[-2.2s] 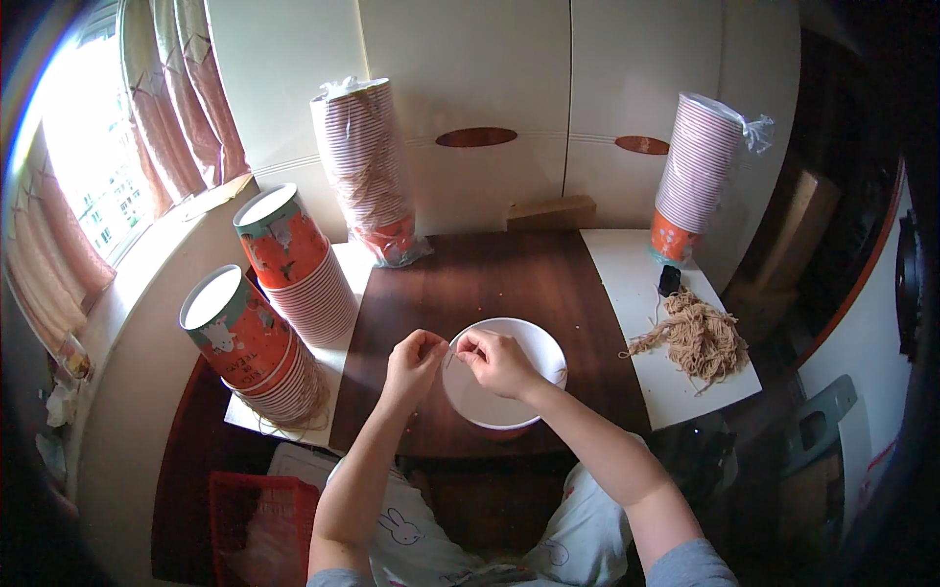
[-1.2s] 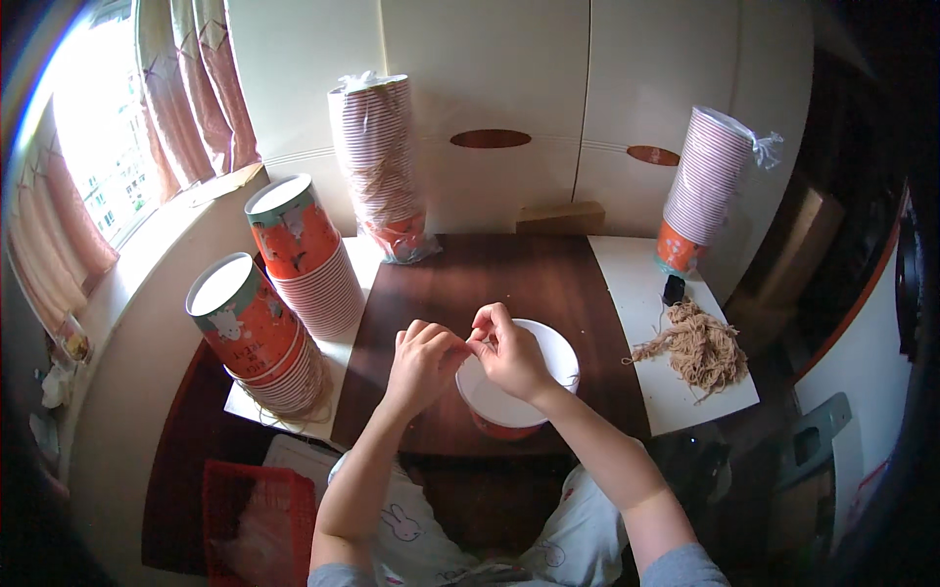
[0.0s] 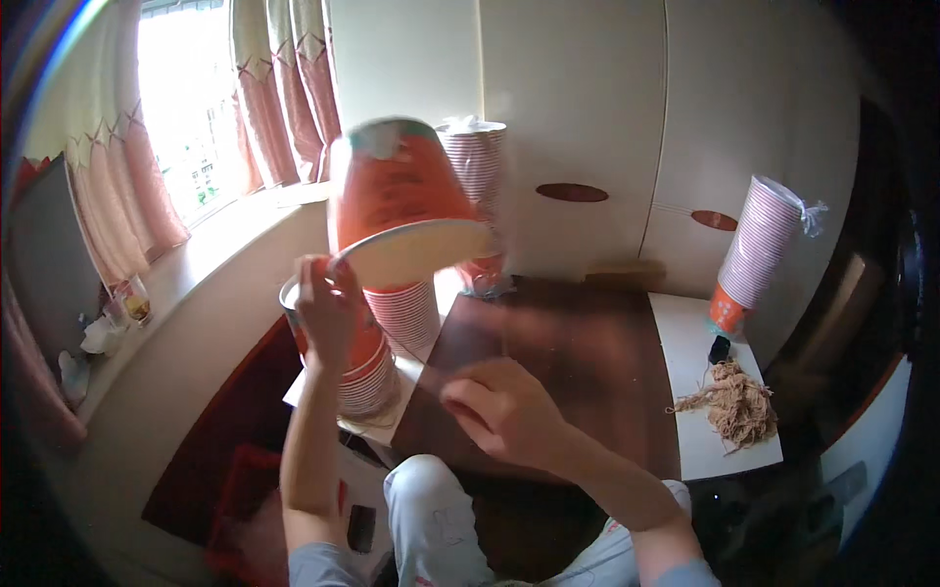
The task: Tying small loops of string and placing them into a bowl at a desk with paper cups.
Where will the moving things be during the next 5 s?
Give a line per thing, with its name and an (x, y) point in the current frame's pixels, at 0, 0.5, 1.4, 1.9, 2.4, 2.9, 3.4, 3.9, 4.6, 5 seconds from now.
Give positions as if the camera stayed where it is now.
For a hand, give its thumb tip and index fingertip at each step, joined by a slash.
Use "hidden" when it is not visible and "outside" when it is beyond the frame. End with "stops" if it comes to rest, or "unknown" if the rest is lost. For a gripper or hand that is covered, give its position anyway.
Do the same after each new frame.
orange printed paper bucket: (404, 203) (304, 279) (320, 301) (347, 319) stops
orange printed paper bucket: (385, 249) (385, 249) (385, 249) (385, 249) (406, 254) (455, 208) (545, 326) (608, 384) (573, 419) (587, 410)
stack of unwrapped orange paper buckets: (405, 314) (405, 314) (405, 314) (405, 314) (411, 306) (454, 298) (447, 282) stops
left hand: (343, 263)/(332, 266) (277, 312)/(269, 303) (329, 288)/(320, 275) (369, 269)/(355, 256) (408, 227)/(398, 220) (448, 169)/(431, 170) (474, 301)/(502, 301) (532, 362)/(540, 363) (531, 392)/(535, 384) (538, 376)/(535, 361)
right hand: (460, 408)/(454, 394) (366, 412)/(352, 392) (342, 422)/(340, 403) (408, 501)/(387, 480) (540, 455)/(533, 435) (553, 446)/(552, 431) (631, 373)/(632, 340) (650, 392)/(656, 354) (665, 410)/(663, 408) (683, 320)/(685, 321)

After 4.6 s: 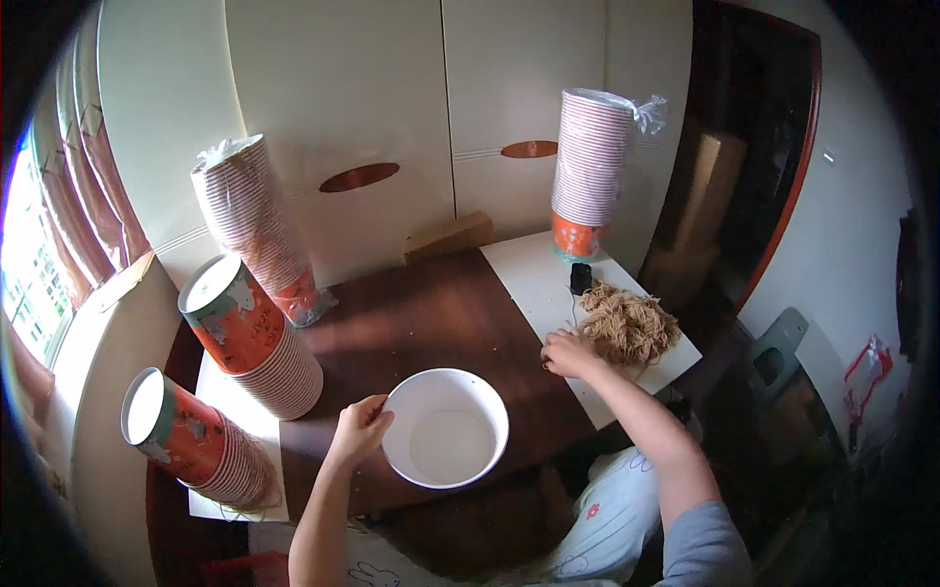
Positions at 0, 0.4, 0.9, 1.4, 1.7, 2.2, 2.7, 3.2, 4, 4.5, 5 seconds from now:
orange printed paper bucket: (445, 427) (451, 416) (451, 416) (451, 416) (451, 416) (451, 416) (456, 425) (458, 425) (452, 400) stops
piece of jute string: hidden (550, 307) (374, 288) (422, 430) (424, 443) (419, 446) (423, 462) (429, 476) (435, 457) (427, 454) (437, 446)
left hand: (388, 414)/(390, 403) (384, 398)/(375, 382) (407, 407)/(365, 363) (405, 422)/(410, 427) (430, 444)/(425, 435) (417, 451)/(409, 445) (409, 453)/(402, 461) (408, 460)/(401, 468) (411, 459)/(415, 463) (426, 462)/(419, 455) (374, 454)/(377, 458)
right hand: (550, 362)/(547, 360) (527, 270)/(530, 270) (391, 187)/(383, 190) (432, 355)/(437, 336) (418, 444)/(409, 428) (425, 441)/(421, 439) (431, 456)/(424, 457) (437, 471)/(435, 470) (439, 457)/(433, 455) (436, 450)/(429, 447) (456, 437)/(441, 430)

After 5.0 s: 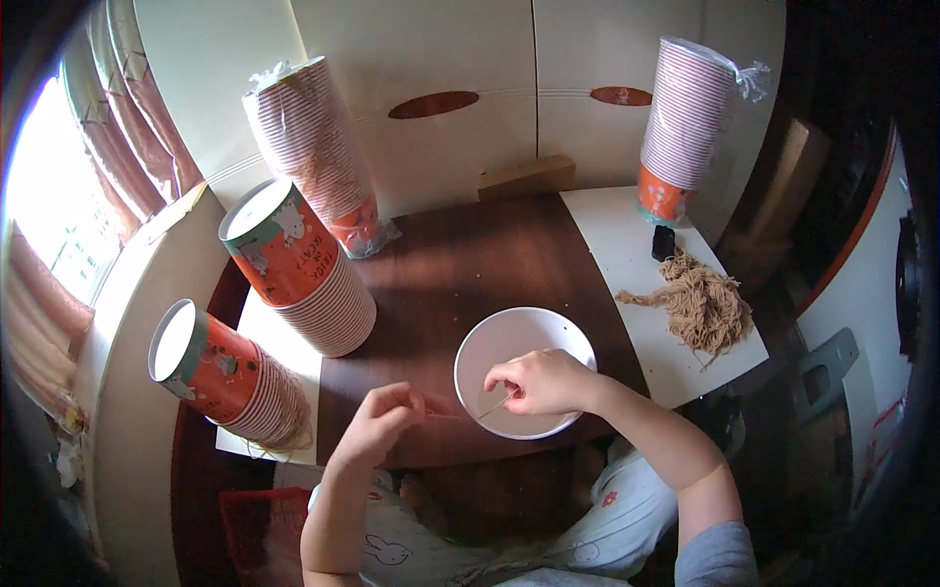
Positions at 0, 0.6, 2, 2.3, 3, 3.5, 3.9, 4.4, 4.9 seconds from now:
piece of jute string: (488, 409) (495, 395) (464, 393) (467, 397) (470, 391) (468, 397) (472, 397) (474, 403) (486, 412)
left hand: (416, 411)/(419, 416) (476, 404)/(481, 396) (459, 390)/(451, 384) (462, 404)/(452, 397) (458, 406)/(461, 391) (461, 403)/(461, 394) (460, 400)/(471, 400) (461, 396)/(470, 399) (477, 407)/(477, 399)
right hand: (510, 402)/(494, 391) (473, 382)/(476, 375) (473, 403)/(476, 389) (473, 395)/(481, 373) (474, 397)/(481, 374) (473, 397)/(482, 378) (479, 401)/(477, 395) (476, 409)/(476, 401) (473, 394)/(479, 389)

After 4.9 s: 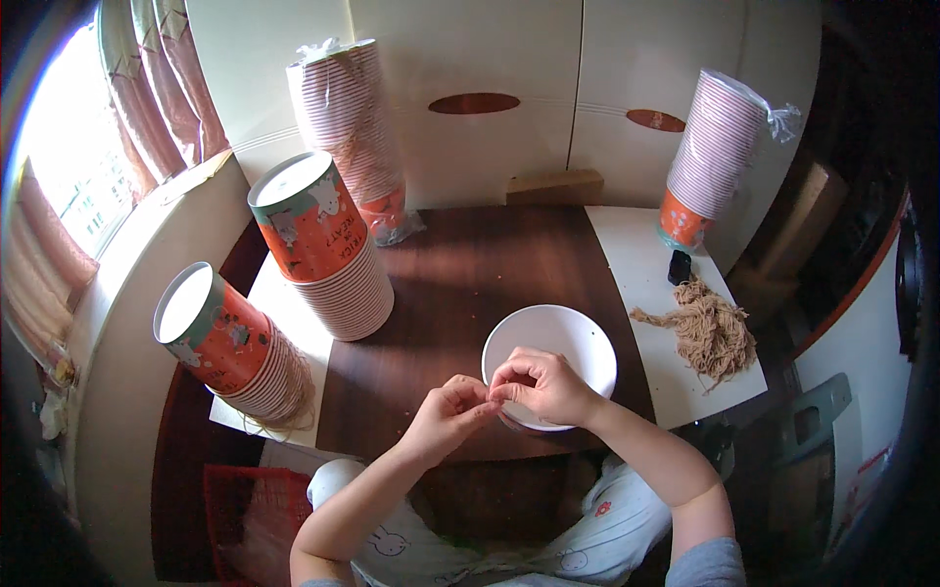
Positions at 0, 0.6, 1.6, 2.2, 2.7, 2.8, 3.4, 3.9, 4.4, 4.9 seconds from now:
orange printed paper bucket: (549, 367) (540, 372) (541, 367) (537, 379) (517, 357) (511, 358) (526, 383) stops
piece of jute string: (502, 409) (519, 404) (491, 391) (508, 370) (580, 331) (589, 328) (563, 337) (538, 339) (540, 333) (480, 356)
left hand: (493, 404)/(493, 397) (485, 390)/(487, 390) (479, 389)/(475, 376) (476, 403)/(475, 394) (484, 413)/(480, 402) (488, 415)/(479, 406) (526, 407)/(522, 384) (521, 406)/(520, 397) (488, 394)/(482, 383) (469, 376)/(472, 347)
right hand: (494, 390)/(499, 386) (500, 386)/(500, 387) (495, 382)/(500, 379) (529, 336)/(543, 317) (654, 253)/(647, 246) (679, 241)/(672, 234) (606, 294)/(558, 281) (582, 306)/(532, 291) (557, 320)/(543, 299) (472, 365)/(467, 325)

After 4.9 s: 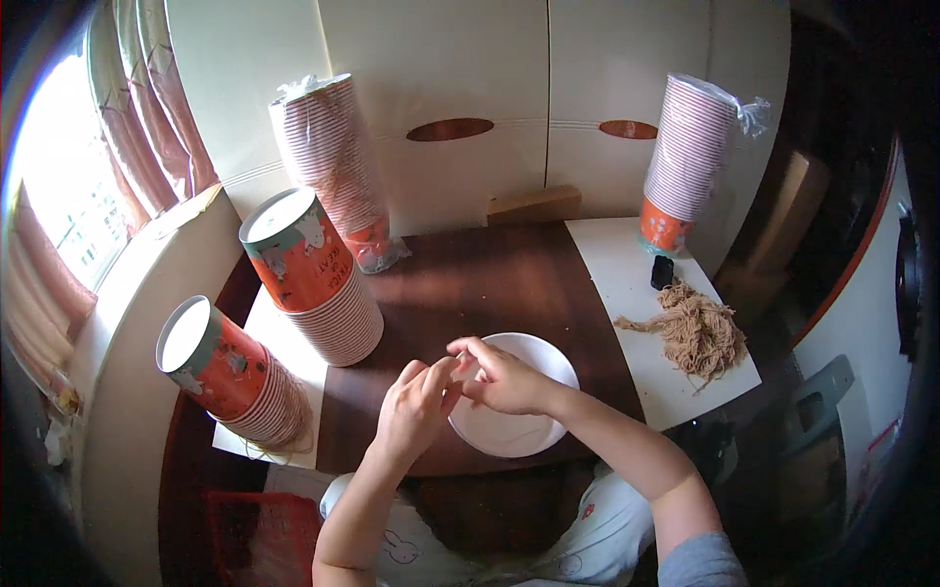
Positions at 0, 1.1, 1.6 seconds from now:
left hand: (455, 392)/(454, 364) (445, 381)/(451, 372) (435, 388)/(437, 384)
right hand: (456, 382)/(450, 344) (465, 375)/(464, 374) (491, 380)/(481, 363)

